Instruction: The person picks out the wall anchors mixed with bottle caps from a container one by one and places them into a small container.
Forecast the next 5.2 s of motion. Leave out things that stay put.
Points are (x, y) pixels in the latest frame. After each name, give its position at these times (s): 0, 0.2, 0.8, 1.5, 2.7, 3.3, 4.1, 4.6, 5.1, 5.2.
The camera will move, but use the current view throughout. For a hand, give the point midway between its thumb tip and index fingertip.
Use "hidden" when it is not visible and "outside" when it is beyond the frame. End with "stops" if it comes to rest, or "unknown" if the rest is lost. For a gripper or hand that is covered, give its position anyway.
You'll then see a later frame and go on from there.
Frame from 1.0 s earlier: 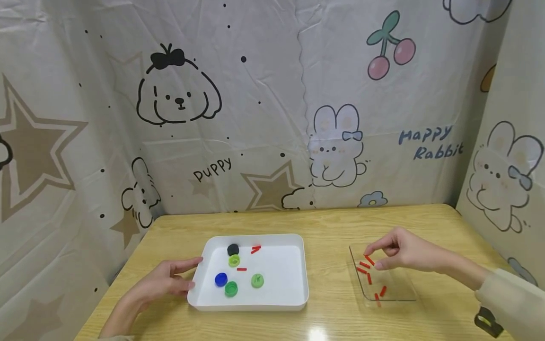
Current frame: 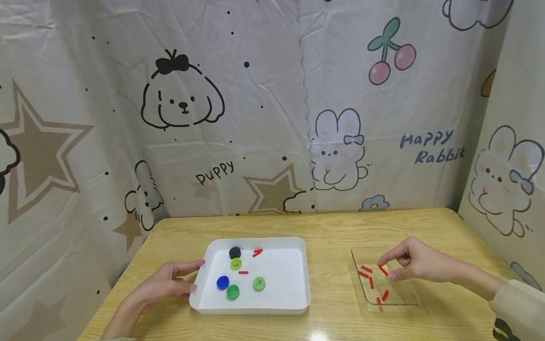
red wall anchor: (383, 271) (376, 280) (376, 280) (376, 280) (376, 280) hidden hidden hidden hidden hidden
right hand: (380, 267) (380, 267) (368, 259) (328, 256) (268, 251) (263, 253) (263, 258) stops

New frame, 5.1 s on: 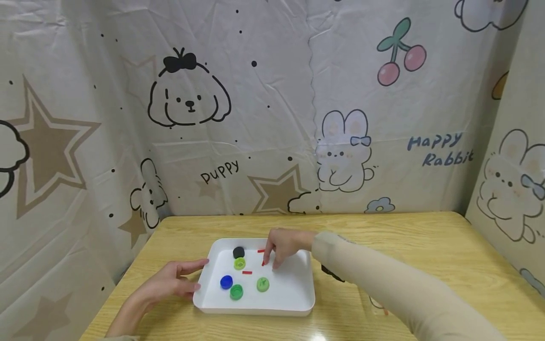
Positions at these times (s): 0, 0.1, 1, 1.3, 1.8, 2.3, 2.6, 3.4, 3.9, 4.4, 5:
right hand: (269, 262) (268, 260) (262, 259) (259, 259) (258, 261) (258, 262) (259, 261) (262, 261) (264, 261) (259, 261) (259, 262)

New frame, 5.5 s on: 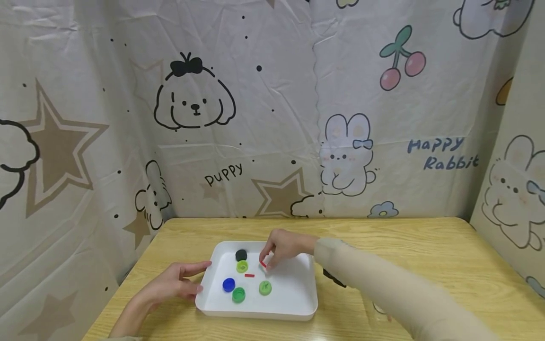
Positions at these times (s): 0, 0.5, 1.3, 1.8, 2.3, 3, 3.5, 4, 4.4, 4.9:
red wall anchor: (263, 263) (273, 258) (306, 260) (326, 259) (350, 261) (378, 270) (387, 278) (392, 279) (393, 281) (387, 285)
right hand: (263, 263) (273, 258) (303, 261) (322, 259) (345, 261) (373, 268) (382, 275) (387, 276) (389, 278) (380, 271)

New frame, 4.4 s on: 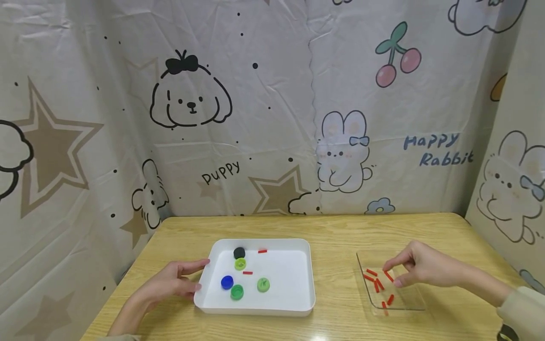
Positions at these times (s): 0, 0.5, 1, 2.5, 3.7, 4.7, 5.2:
right hand: (385, 274) (376, 266) (351, 264) (262, 263) (250, 269) stops

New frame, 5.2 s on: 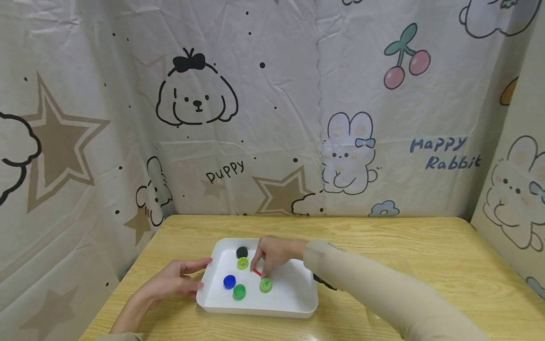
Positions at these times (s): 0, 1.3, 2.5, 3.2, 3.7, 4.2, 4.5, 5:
red wall anchor: (257, 273) (260, 264) (307, 254) (358, 260) (388, 270) (397, 275) (398, 277) (392, 288)
right hand: (256, 271) (260, 264) (305, 255) (355, 259) (383, 268) (393, 273) (395, 274) (387, 265)

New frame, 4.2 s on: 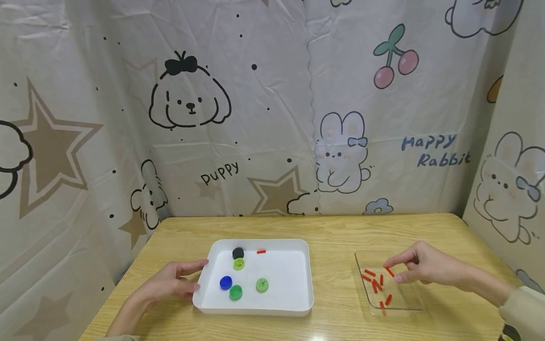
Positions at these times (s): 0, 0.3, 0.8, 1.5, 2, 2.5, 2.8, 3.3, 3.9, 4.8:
red wall anchor: (390, 272) (390, 273) (385, 284) (385, 284) hidden hidden hidden hidden hidden hidden
right hand: (387, 270) (388, 271) (380, 262) (331, 253) (294, 255) (276, 253) (272, 250) (268, 253) (265, 256) (267, 257)

